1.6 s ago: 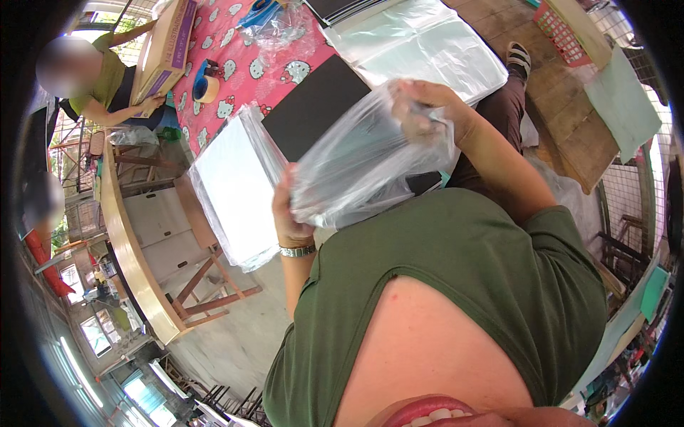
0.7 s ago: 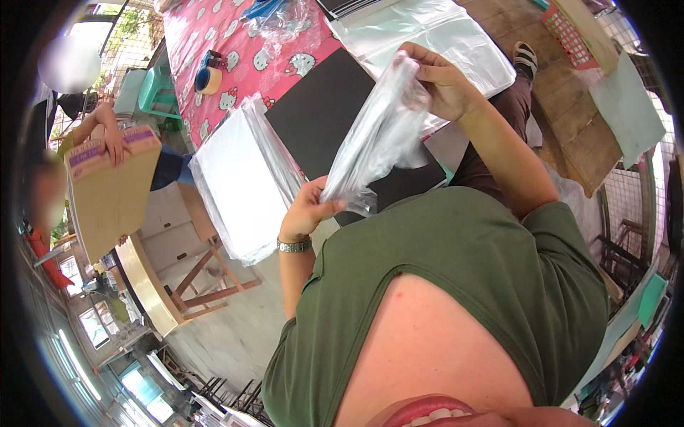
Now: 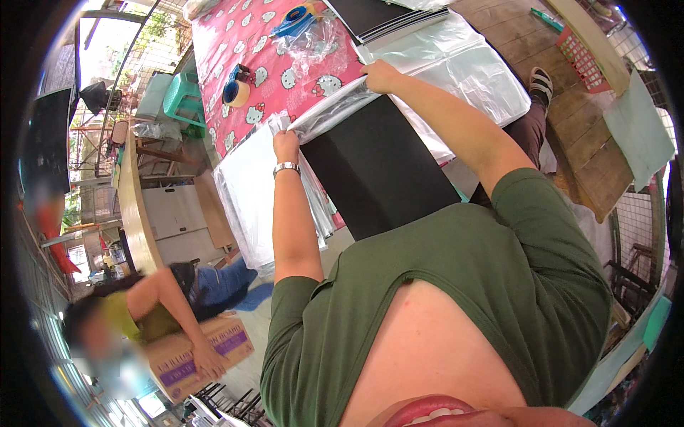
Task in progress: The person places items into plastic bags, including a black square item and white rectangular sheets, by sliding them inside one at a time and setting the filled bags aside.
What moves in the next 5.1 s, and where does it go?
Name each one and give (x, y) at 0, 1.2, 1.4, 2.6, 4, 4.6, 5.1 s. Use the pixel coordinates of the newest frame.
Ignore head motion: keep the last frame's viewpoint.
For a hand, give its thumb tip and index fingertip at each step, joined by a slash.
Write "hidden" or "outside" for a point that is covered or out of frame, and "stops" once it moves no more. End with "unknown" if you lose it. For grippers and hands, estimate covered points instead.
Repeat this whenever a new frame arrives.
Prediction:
clear plastic bag: (333, 109) (360, 307) (409, 266) (324, 190) (254, 198) stops
black board with white back: (376, 165) (419, 276) (422, 259) (336, 190) (254, 198) stops
clear plastic bag: (460, 75) (460, 75) (460, 75) (460, 75) (448, 87) (453, 180) (382, 212)
left hand: (291, 130)/(294, 134) (298, 285)/(303, 284) (338, 227)/(338, 231) (334, 257)/(317, 239) (447, 109)/(449, 103) (410, 126)/(404, 125) (264, 170)/(288, 160)
right hand: (367, 80)/(361, 72) (519, 231)/(500, 211) (475, 175)/(463, 169) (423, 212)/(410, 186) (450, 111)/(448, 101) (441, 94)/(441, 92) (485, 145)/(460, 140)

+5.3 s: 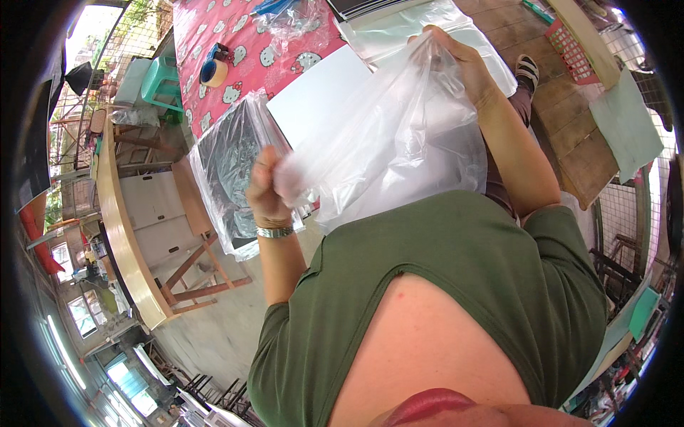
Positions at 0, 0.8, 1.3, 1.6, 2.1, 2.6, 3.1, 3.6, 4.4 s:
clear plastic bag: (390, 139) (358, 121) (339, 103) (322, 113) (306, 84) (298, 102) (379, 213) (347, 141) (240, 170)
white board with dark back: (321, 101) (321, 101) (321, 101) (321, 101) (321, 101) (322, 127) (385, 211) (354, 140) (243, 169)
left hand: (248, 164)/(267, 151) (291, 143)/(304, 136) (283, 143)/(294, 135) (261, 128)/(272, 121) (266, 112)/(265, 117) (182, 159)/(188, 156) (316, 212)/(314, 217) (342, 236)/(348, 239) (232, 250)/(238, 254)
right hand: (426, 42)/(424, 54) (378, 31)/(374, 43) (370, 36)/(362, 37) (372, 68)/(352, 64) (343, 54)/(342, 48) (377, 13)/(360, 19) (445, 155)/(428, 149) (446, 181)/(442, 179) (317, 190)/(312, 187)

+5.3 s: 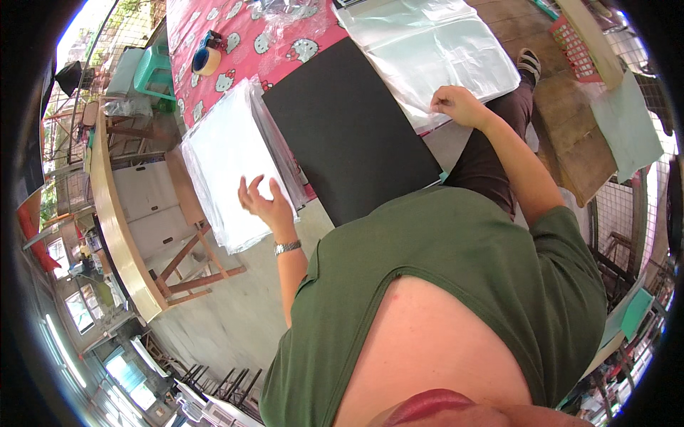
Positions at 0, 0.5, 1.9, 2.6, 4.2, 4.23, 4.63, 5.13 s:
clear plastic bag: (433, 56) (438, 51) (362, 165) (351, 118) (307, 75) (308, 74) (277, 53) (333, 217)
black board with white back: (351, 128) (351, 128) (351, 128) (351, 128) (351, 128) (351, 128) (336, 126) (370, 204)
left hand: (272, 181)/(262, 179) (364, 117)/(363, 113) (266, 107)/(284, 107) (310, 146)/(316, 133) (263, 99)/(263, 99) (262, 100)/(263, 100) (210, 103)/(218, 105) (254, 241)/(260, 241)
right hand: (436, 110)/(436, 108) (430, 107)/(435, 101) (468, 172)/(450, 182) (386, 10)/(376, 16) (348, 46)/(339, 39) (347, 46)/(338, 39) (338, 5)/outside (451, 150)/(425, 138)

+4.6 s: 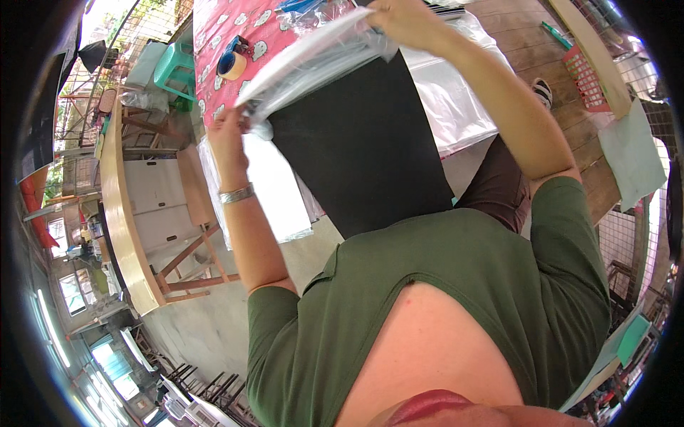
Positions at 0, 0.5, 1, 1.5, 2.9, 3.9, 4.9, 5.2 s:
clear plastic bag: (315, 66) (393, 219) (357, 149) (348, 157) (232, 175) stops
black board with white back: (363, 144) (392, 219) (358, 148) (348, 155) (232, 175) stops
clear plastic bag: (454, 96) (454, 96) (454, 96) (454, 96) (462, 80) (471, 87) (388, 174) (367, 155)
left hand: (240, 105)/(248, 108) (275, 245)/(280, 246) (336, 239)/(339, 238) (304, 234)/(305, 234) (445, 125)/(451, 121) (447, 117)/(444, 115) (292, 137)/(318, 132) (279, 172)/(292, 153)
right hand: (375, 27)/(370, 18) (473, 177)/(450, 164) (460, 187)/(454, 184) (444, 168)/(446, 161) (460, 128)/(460, 125) (465, 127)/(475, 124) (475, 163)/(452, 168) (423, 123)/(415, 122)

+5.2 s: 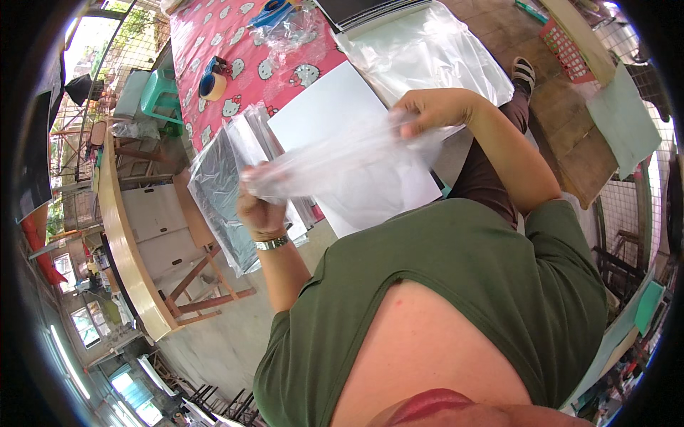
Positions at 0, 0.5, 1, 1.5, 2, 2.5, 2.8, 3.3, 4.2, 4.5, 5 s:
clear plastic bag: (342, 160) (325, 126) (322, 135) (310, 91) (279, 88) (375, 247) (393, 258) (391, 266) (244, 189) (239, 192) (239, 192)
white board with dark back: (337, 123) (337, 123) (337, 123) (337, 123) (303, 124) (376, 247) (393, 258) (391, 266) (244, 189) (239, 192) (239, 192)
left hand: (262, 188)/(273, 168) (255, 151)/(272, 140) (260, 162)/(272, 150) (269, 119)/(267, 119) (178, 157)/(180, 152) (263, 234)/(265, 242) (306, 189)/(308, 193) (310, 199)/(311, 194) (229, 243)/(226, 245) (261, 176)/(256, 172) (405, 141)/(408, 129)
right hand: (395, 119)/(388, 120) (372, 65)/(360, 71) (362, 89)/(363, 95) (351, 61)/(349, 57) (334, 5)/(332, 21) (434, 152)/(420, 147) (416, 133)/(412, 131) (418, 169)/(406, 158) (440, 122)/(436, 98) (453, 94)/(462, 79) (450, 110)/(446, 100)

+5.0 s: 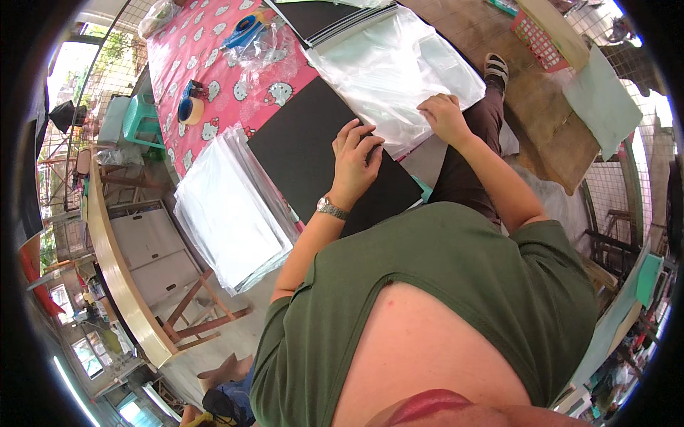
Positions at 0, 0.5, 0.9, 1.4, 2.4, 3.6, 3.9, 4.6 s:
clear plastic bag: (395, 77) (397, 70) (402, 77) (370, 160) (368, 142) (288, 130) (288, 116) (302, 245)
black board with white back: (315, 155) (315, 155) (315, 155) (315, 155) (315, 155) (315, 155) (315, 155) (325, 218)
left hand: (379, 149)/(380, 138) (401, 118)/(404, 96) (390, 103)/(395, 97) (340, 153)/(317, 155) (293, 197)/(295, 183) (234, 166)/(244, 157) (250, 140)/(250, 140) (191, 290)/(195, 282)
right hand: (422, 114)/(418, 105) (417, 110)/(416, 106) (406, 101)/(410, 86) (379, 117)/(390, 123) (371, 62)/(357, 63) (333, 82)/(318, 76) (323, 80)/(316, 71) (412, 123)/(376, 111)

